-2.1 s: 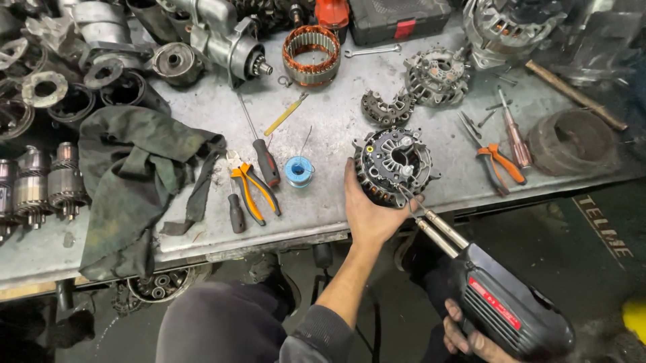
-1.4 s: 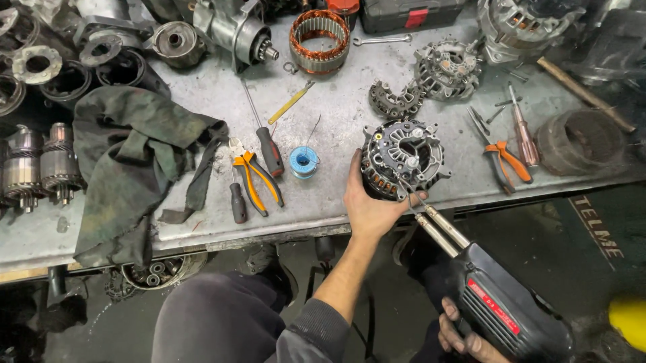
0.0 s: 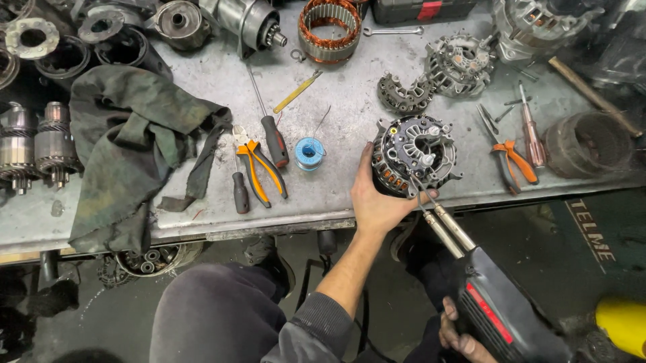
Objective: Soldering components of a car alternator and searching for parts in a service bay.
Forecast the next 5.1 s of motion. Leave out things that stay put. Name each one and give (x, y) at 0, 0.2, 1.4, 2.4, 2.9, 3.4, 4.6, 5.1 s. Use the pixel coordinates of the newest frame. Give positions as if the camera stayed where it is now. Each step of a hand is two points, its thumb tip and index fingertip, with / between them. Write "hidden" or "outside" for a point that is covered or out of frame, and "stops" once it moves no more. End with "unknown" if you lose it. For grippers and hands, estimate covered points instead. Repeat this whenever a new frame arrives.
black and red soldering gun: (497, 302) (490, 305) (474, 305) (490, 306) (503, 307) (514, 301) (524, 279) (528, 278)
open alternator with black rectifier: (414, 154) (412, 155) (414, 153) (415, 156) (413, 156) (414, 157) (454, 175) (457, 172)
left hand: (434, 194)/(368, 143) (433, 194)/(367, 143) (436, 193)/(368, 141) (433, 194)/(368, 142) (431, 194)/(368, 142) (428, 198)/(362, 145) (418, 204)/(381, 124) (422, 210)/(384, 119)
right hand: (460, 343)/(448, 310) (444, 342)/(446, 319) (434, 329)/(458, 285) (447, 335)/(448, 303) (464, 341)/(447, 285) (473, 336)/(462, 283) (485, 308)/(497, 269) (493, 304)/(501, 269)

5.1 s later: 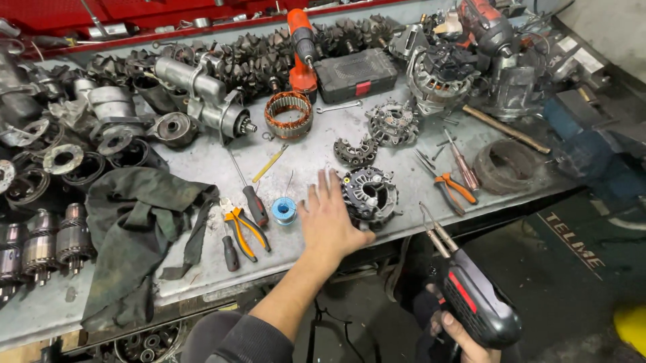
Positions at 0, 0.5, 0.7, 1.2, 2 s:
black and red soldering gun: (471, 288) (485, 286) (483, 286) (443, 290) (409, 204)
open alternator with black rectifier: (369, 198) (350, 178) stops
blue spool of solder wire: (285, 210) (285, 210) (285, 210) (287, 190) hidden
left hand: (368, 237)/(326, 170) (315, 196)/(294, 163) (308, 191)/(282, 165) (295, 204)/(278, 186) (311, 188)/(293, 179)
right hand: (446, 316)/(451, 284) (455, 313)/(464, 282) (453, 313)/(464, 280) (423, 329)/(427, 282) (418, 234)/(424, 188)

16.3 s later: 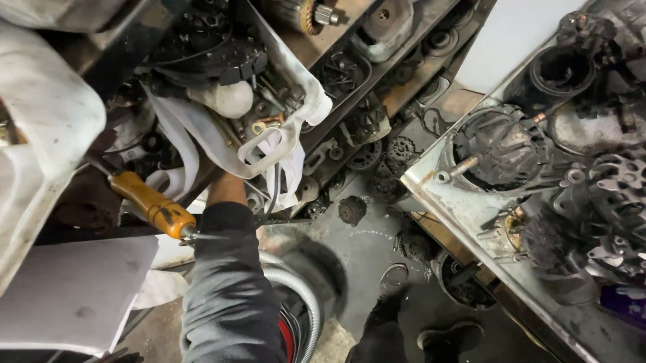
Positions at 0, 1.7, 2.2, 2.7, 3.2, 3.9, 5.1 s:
white plastic bag: (285, 169) (282, 198) (306, 186) (404, 257) (538, 290) (484, 319) (419, 341)
left hand: (220, 197)/(222, 186) (264, 222)/(264, 212) (280, 230)/(294, 236) (387, 318)/(385, 318) outside (423, 354)/(451, 336) outside/(389, 338)

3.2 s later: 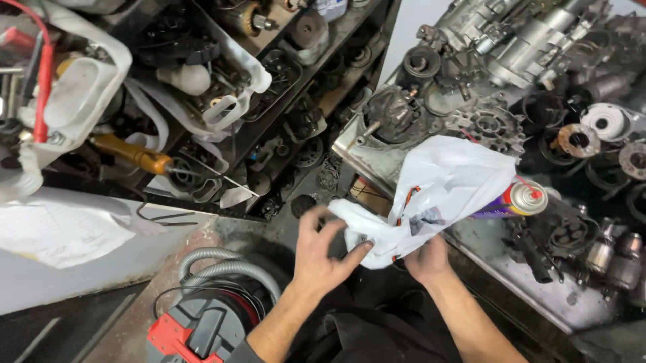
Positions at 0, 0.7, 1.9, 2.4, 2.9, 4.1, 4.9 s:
white plastic bag: (429, 197) (393, 220) (352, 253) (350, 268) (353, 255) (338, 249) (349, 277)
left hand: (369, 243)/(351, 221) (347, 241)/(364, 222) (307, 279)/(323, 239) (316, 289)/(336, 254) (313, 283)/(327, 250) (324, 291)/(292, 228) (344, 285)/(338, 263)
right hand: (421, 220)/(407, 211) (383, 232)/(377, 214) (368, 284)/(373, 266) (324, 257)/(315, 242) (366, 277)/(352, 247) (355, 284)/(356, 261) (357, 265)/(345, 262)

